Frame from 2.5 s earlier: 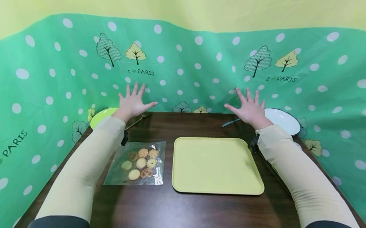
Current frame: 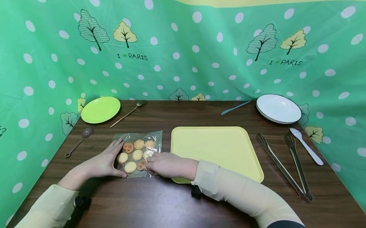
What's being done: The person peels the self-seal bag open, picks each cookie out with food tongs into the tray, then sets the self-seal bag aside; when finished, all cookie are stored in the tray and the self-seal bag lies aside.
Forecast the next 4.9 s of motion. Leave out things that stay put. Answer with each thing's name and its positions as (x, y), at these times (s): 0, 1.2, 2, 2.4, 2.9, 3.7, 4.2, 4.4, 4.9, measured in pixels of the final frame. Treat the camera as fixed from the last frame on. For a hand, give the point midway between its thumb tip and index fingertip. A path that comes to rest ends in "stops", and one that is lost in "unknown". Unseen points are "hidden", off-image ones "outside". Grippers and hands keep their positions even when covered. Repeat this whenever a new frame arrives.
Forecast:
right hand: (159, 173) (164, 160) (169, 158) (164, 149) (164, 145) (173, 144) (171, 160) stops

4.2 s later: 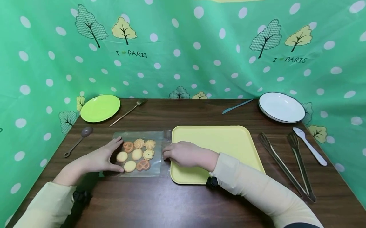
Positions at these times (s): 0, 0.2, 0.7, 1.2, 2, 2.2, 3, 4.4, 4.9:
metal food tongs: (291, 167) (291, 167) (291, 167) (291, 167) (291, 167) (291, 167) (291, 164) (201, 150) (179, 144)
left hand: (128, 155) (125, 152) (124, 149) (123, 149) (119, 148) (119, 149) (120, 149) stops
right hand: (172, 160) (173, 160) (172, 160) (173, 161) (183, 159) (207, 156) (303, 161) (211, 153) (189, 147)

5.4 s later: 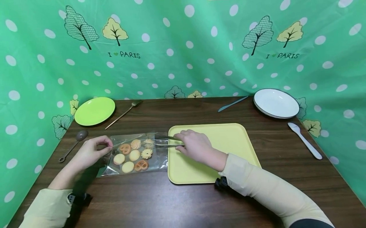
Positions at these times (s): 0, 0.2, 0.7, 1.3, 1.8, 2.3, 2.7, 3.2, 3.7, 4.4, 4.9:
metal food tongs: (171, 141) (171, 141) (171, 141) (173, 144) (175, 143) (201, 141) (211, 141) (197, 146) (176, 148) stops
orange flower-shaped cookie: (148, 144) (150, 143) (149, 143) (149, 144) (151, 144) (174, 139) (186, 139) stops
right hand: (180, 143) (181, 143) (181, 143) (181, 145) (184, 145) (210, 145) (220, 144) (208, 148) (187, 149) stops

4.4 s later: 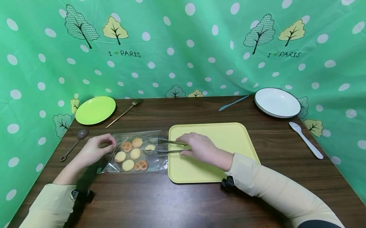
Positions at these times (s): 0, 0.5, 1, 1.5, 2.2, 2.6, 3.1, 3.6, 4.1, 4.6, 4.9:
metal food tongs: (174, 147) (175, 147) (200, 144) (226, 140) (208, 144) (189, 145) (168, 145) (160, 142) (166, 143) (163, 143) (170, 144)
pale flower cookie with dark center: (150, 149) (150, 149) (173, 143) (201, 136) stops
orange swirl cookie: (137, 142) (137, 142) (137, 142) (137, 142) (137, 142) (137, 142) (137, 142) (137, 141) (143, 143) (142, 143) (147, 142)
right hand: (183, 149) (185, 149) (210, 146) (237, 144) (220, 146) (198, 147) (179, 146) (170, 143) (177, 144) (173, 145) (179, 146)

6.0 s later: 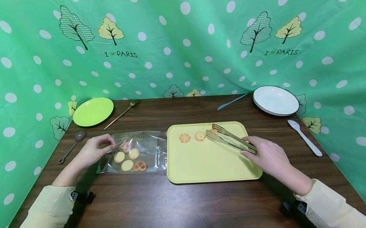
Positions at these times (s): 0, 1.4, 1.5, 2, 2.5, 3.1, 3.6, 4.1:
metal food tongs: (236, 141) (164, 149) (162, 149) (157, 151) (169, 148) (205, 146) (243, 140) (250, 143)
round pale cookie: (134, 154) (134, 154) (134, 154) (133, 153) (144, 150) (177, 142) (217, 133) (225, 135)
right hand: (248, 146) (174, 150) (171, 150) (167, 151) (179, 150) (218, 148) (257, 147) (265, 150)

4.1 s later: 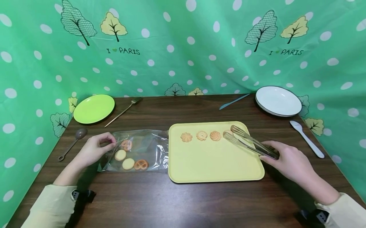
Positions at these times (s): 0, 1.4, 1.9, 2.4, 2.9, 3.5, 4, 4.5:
metal food tongs: (253, 143) (170, 154) (170, 150) (169, 156) (183, 150) (213, 153) (198, 149) (166, 156)
brown pretzel-shaped cookie: (141, 165) (141, 165) (144, 160) (145, 158) (157, 152) (187, 153) (188, 154) hidden
right hand: (268, 151) (181, 156) (180, 153) (180, 157) (193, 152) (225, 158) (210, 152) (178, 157)

